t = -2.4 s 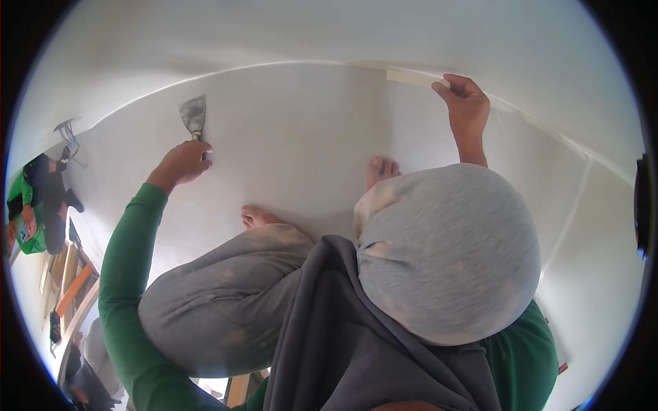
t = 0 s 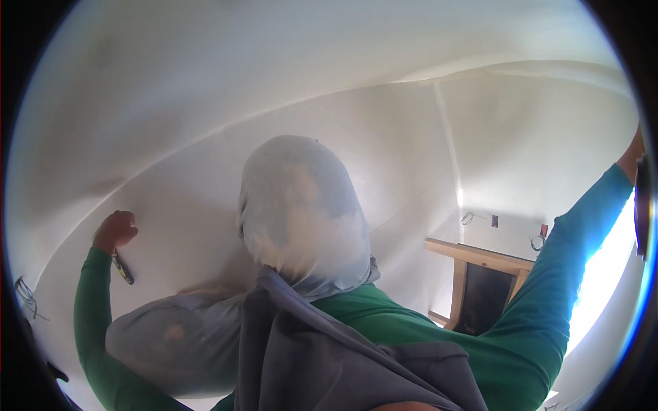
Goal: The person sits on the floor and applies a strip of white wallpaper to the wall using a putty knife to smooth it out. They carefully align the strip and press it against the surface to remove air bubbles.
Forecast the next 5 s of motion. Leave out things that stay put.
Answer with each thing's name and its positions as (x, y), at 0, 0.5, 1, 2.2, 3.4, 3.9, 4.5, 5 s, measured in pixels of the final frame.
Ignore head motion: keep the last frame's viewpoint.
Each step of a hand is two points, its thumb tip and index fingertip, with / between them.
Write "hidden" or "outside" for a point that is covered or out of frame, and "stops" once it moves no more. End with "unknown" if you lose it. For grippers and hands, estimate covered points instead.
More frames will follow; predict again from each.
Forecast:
strip of white masking tape: hidden hidden hidden (161, 197) (161, 196) (161, 194) (165, 205) (162, 212)
left hand: (134, 230)/(132, 226) (135, 228)/(134, 223) (137, 227)/(134, 219) (100, 189)/(110, 172) (122, 183)/(112, 183) (127, 187)/(124, 178) (125, 185)/(116, 172) (120, 187)/(117, 180)

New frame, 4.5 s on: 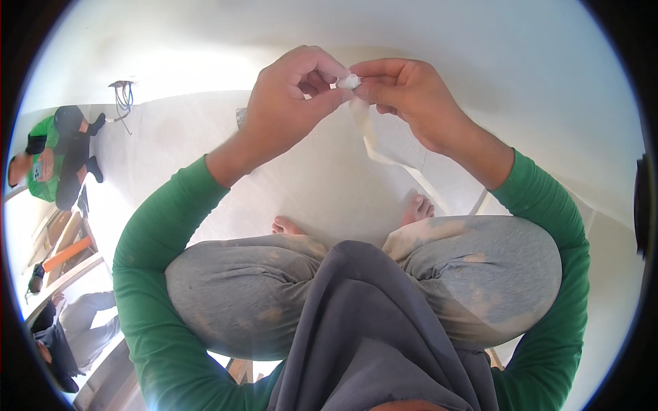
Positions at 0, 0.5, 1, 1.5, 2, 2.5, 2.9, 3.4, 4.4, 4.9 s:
strip of white masking tape: (370, 146) (365, 149) (371, 143) (367, 147) (358, 142) (385, 136) (376, 132) (374, 131) (379, 130) (389, 132)
left hand: (343, 94)/(341, 75) (340, 91)/(342, 82) (344, 87)/(344, 72) (337, 85)/(334, 69) (340, 85)/(338, 71) (339, 81)/(342, 67) (336, 84)/(340, 67) (328, 79)/(337, 68) (350, 101)/(338, 81) (341, 88)/(343, 73)
right hand: (359, 88)/(351, 77) (363, 76)/(354, 73) (363, 76)/(355, 61) (357, 76)/(347, 81) (359, 73)/(347, 72) (358, 77)/(347, 77) (353, 88)/(348, 85) (352, 84)/(345, 81) (347, 84)/(333, 76) (356, 83)/(346, 61)

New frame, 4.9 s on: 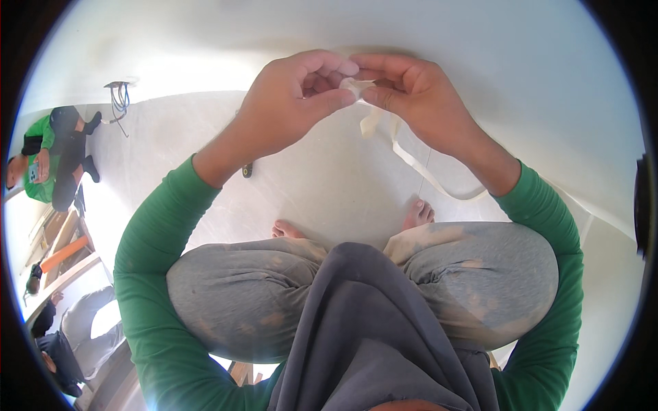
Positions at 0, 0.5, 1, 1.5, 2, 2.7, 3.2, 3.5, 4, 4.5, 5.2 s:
strip of white masking tape: (396, 142) (388, 143) (393, 127) (372, 112) (377, 124) (380, 131) (333, 109) (328, 109) (333, 101) (337, 95) (338, 96)
left hand: (348, 95)/(349, 78) (323, 84)/(331, 79) (290, 56)/(287, 60) (267, 75)/(258, 75) (278, 85)/(277, 81) (297, 93)/(302, 78) (310, 105)/(303, 87) (317, 116)/(301, 99) (324, 95)/(326, 95) (320, 81)/(340, 90) (332, 91)/(331, 114)
right hand: (364, 89)/(352, 65) (370, 101)/(368, 86) (375, 108)/(381, 102) (388, 122)/(389, 113) (390, 136)/(366, 115) (402, 151)/(349, 114) (413, 156)/(352, 121) (415, 163)/(350, 123) (407, 176)/(340, 115) (397, 167)/(344, 105) (404, 151)/(340, 108)

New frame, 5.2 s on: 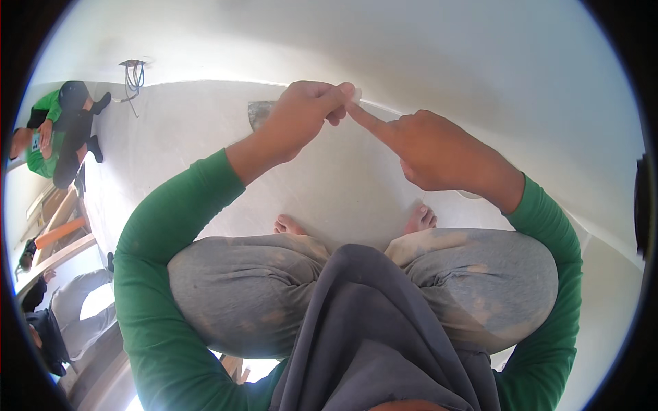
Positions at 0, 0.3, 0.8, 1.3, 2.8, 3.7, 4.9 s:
strip of white masking tape: (356, 95) (350, 94) (339, 99) (369, 108) (374, 115) (360, 89) (396, 145)
left hand: (350, 89)/(347, 112) (347, 77)/(344, 109) (336, 82)/(335, 113) (343, 74)/(345, 119) (343, 85)/(355, 84) (338, 77)/(348, 83) (344, 75)/(362, 79)
right hand: (414, 153)/(357, 106) (402, 140)/(356, 106) (397, 127)/(349, 103) (409, 152)/(357, 89) (406, 144)/(357, 93) (398, 126)/(374, 107) (379, 110)/(376, 101)

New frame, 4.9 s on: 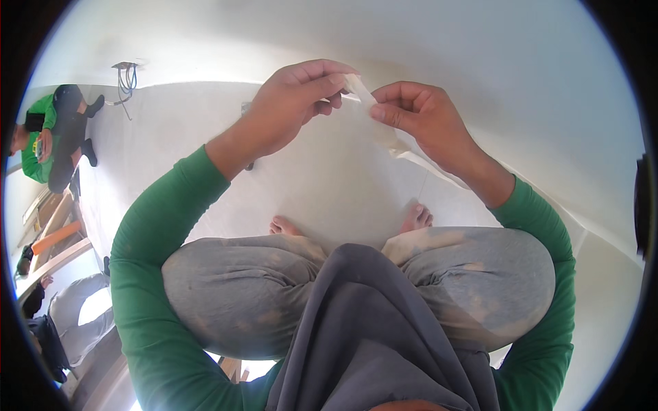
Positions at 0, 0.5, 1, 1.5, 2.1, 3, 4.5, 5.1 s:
strip of white masking tape: (391, 146) (382, 145) (374, 114) (373, 109) (392, 149) (377, 155) (361, 160) (426, 159)
left hand: (338, 76)/(356, 80) (344, 82)/(368, 87) (363, 99)/(370, 98) (360, 90)/(360, 98) (376, 104)/(358, 132) (376, 131)/(364, 173) (339, 133)/(340, 154) (149, 84)/(167, 85)
right hand: (374, 111)/(370, 102) (372, 119)/(370, 111) (371, 121)/(370, 106) (371, 118)/(376, 112) (383, 129)/(379, 109) (377, 164)/(377, 144) (367, 171)/(369, 159) (391, 199)/(390, 193)

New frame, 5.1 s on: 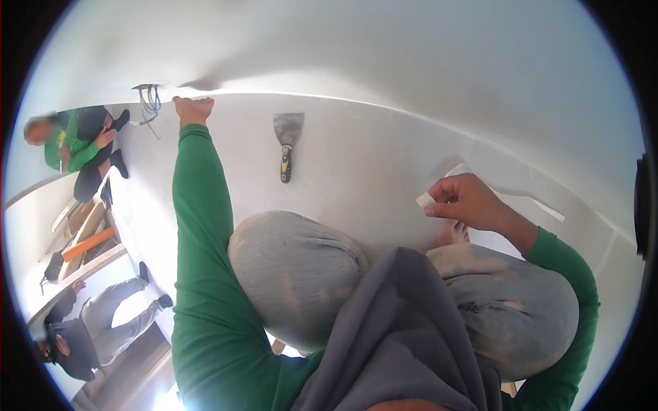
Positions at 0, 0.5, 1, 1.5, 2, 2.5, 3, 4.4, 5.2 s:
strip of white masking tape: (463, 170) (472, 173) (494, 188) (463, 160) (415, 193) (407, 191) (411, 182) (402, 190) (394, 145)
left hand: (175, 97)/(194, 95) (233, 77)/(251, 73) (198, 78)/(214, 71) (203, 92)/(205, 81) (305, 97)/(306, 97) (397, 205)/(395, 182) (413, 194)/(395, 194) (200, 73)/(222, 75) (389, 149)/(395, 134)
right hand: (428, 212)/(428, 203) (411, 214)/(416, 202) (409, 213)/(414, 206) (414, 213)/(421, 204) (420, 203)/(420, 196) (417, 203)/(420, 194) (408, 193)/(420, 186) (408, 202)/(413, 191) (405, 166)/(407, 143)

